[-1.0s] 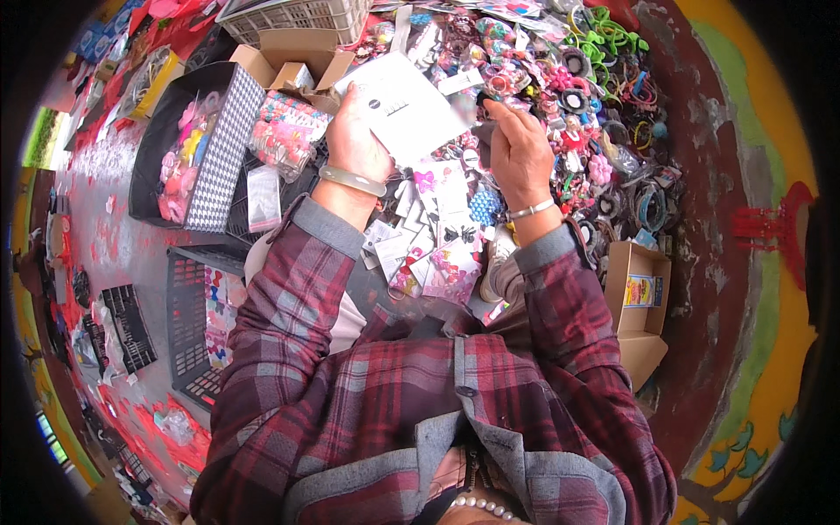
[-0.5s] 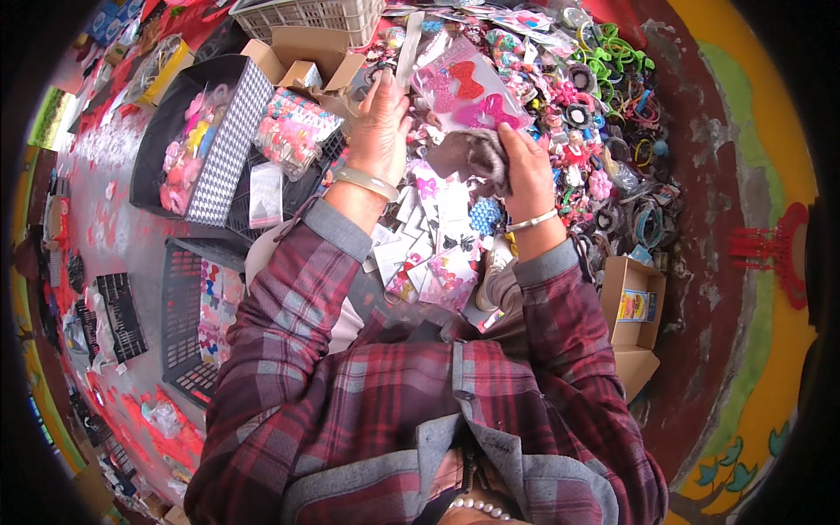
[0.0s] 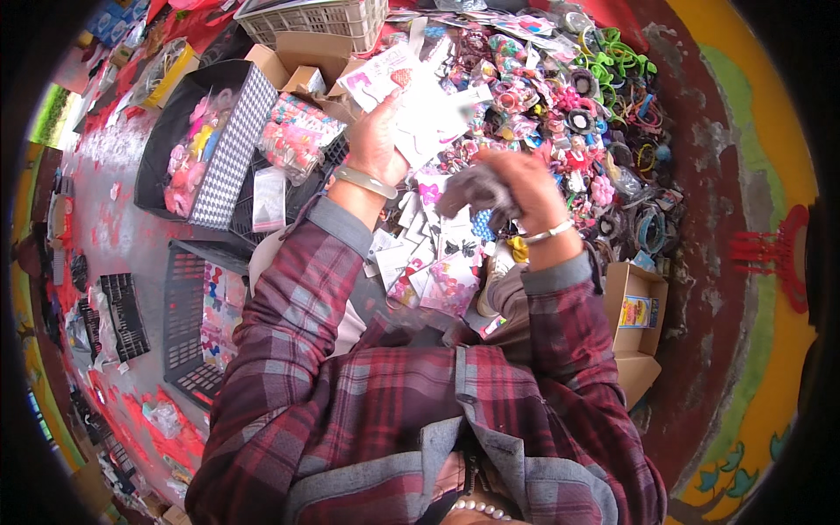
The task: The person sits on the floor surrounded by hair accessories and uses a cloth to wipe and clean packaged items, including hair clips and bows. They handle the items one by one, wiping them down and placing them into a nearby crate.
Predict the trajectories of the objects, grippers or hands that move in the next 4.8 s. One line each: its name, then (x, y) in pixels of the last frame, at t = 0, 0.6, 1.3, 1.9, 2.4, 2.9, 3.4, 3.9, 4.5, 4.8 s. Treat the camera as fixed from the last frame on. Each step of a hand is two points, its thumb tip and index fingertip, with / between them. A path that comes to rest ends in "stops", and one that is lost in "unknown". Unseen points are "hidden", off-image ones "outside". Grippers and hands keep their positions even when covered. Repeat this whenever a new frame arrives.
pack of pink and red glitter bow clips: (404, 105) (449, 175) (452, 212) (444, 174) (420, 150) (434, 123) (458, 142) (389, 176) (204, 336) (253, 330)
grey-brown cleaning cloth: (478, 192) (485, 109) (470, 125) (462, 106) (441, 116) (518, 169) (504, 211) (469, 227) (474, 224) (485, 240)
left hand: (402, 89)/(416, 79) (439, 121)/(487, 130) (482, 181)/(497, 164) (437, 119)/(468, 124) (402, 104)/(436, 103) (404, 92)/(448, 91) (379, 86)/(398, 81) (321, 179)/(327, 175) (199, 357)/(199, 356) (242, 350)/(242, 347)
right hand: (498, 150)/(483, 149) (456, 157)/(457, 122) (459, 159)/(450, 132) (472, 146)/(478, 119) (445, 169)/(436, 141) (518, 142)/(507, 142) (498, 172)/(491, 181) (481, 184)/(470, 185) (472, 187)/(468, 196) (479, 202)/(475, 213)

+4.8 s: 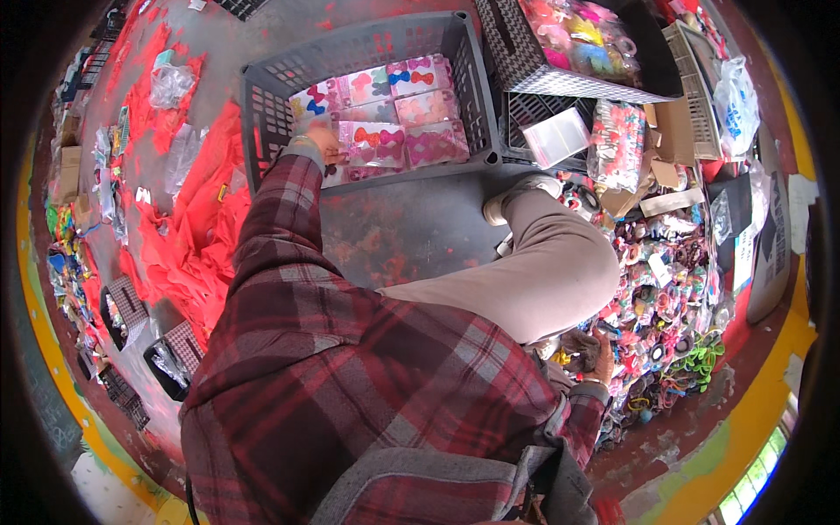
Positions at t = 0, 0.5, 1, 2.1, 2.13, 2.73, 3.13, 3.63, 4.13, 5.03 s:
grey-brown cleaning cloth: (579, 348) (578, 352) (602, 354) (617, 437) (618, 437) (616, 428) (631, 433) (693, 399) (692, 373) (692, 385)
white-backed hair accessory packet: hidden hidden hidden (580, 290) (580, 290) (595, 269) (649, 335) (701, 387) (672, 370) (672, 346)
left hand: (342, 143)/(344, 141) (339, 164)/(336, 163) (355, 120)/(352, 128) (574, 287)/(597, 280) (572, 285)/(597, 277) (585, 275)/(591, 271) (650, 326)/(651, 328) (697, 371)/(695, 386) (682, 370)/(680, 372) (688, 330)/(687, 335)
right hand: (608, 335)/(594, 330) (600, 335)/(591, 330) (626, 358)/(623, 347) (623, 463)/(632, 452) (623, 463)/(632, 451) (626, 450)/(632, 439) (629, 457)/(640, 443) (652, 394)/(685, 394) (680, 373)/(697, 368) (683, 390)/(694, 388)

